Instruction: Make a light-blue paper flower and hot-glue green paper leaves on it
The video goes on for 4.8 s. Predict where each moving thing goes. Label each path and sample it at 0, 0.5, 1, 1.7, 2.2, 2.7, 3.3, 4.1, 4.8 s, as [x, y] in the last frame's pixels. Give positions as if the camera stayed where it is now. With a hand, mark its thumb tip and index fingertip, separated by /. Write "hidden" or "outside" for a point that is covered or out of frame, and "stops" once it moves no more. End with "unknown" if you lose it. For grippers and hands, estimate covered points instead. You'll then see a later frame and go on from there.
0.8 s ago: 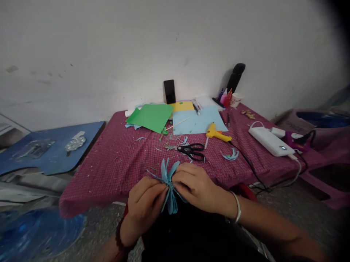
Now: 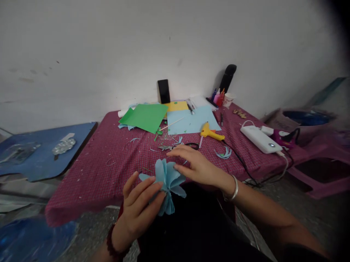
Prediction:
light-blue paper flower: [166, 187] [167, 189] [167, 190] [166, 192] [165, 189] [166, 190] [164, 189] [160, 183] [163, 185]
left hand: [157, 195]/[164, 196] [160, 191]/[165, 193] [159, 190]/[164, 193] [160, 190]/[163, 193] [157, 189]/[160, 192] [159, 189]/[162, 193] [155, 187]/[160, 190] [152, 186]/[156, 188] [154, 189]/[158, 192]
right hand: [176, 166]/[167, 158] [170, 183]/[167, 188] [171, 183]/[168, 186] [166, 188]/[168, 190] [179, 183]/[175, 180] [169, 186]/[168, 190] [175, 183]/[172, 184] [185, 183]/[178, 184] [182, 182]/[178, 183]

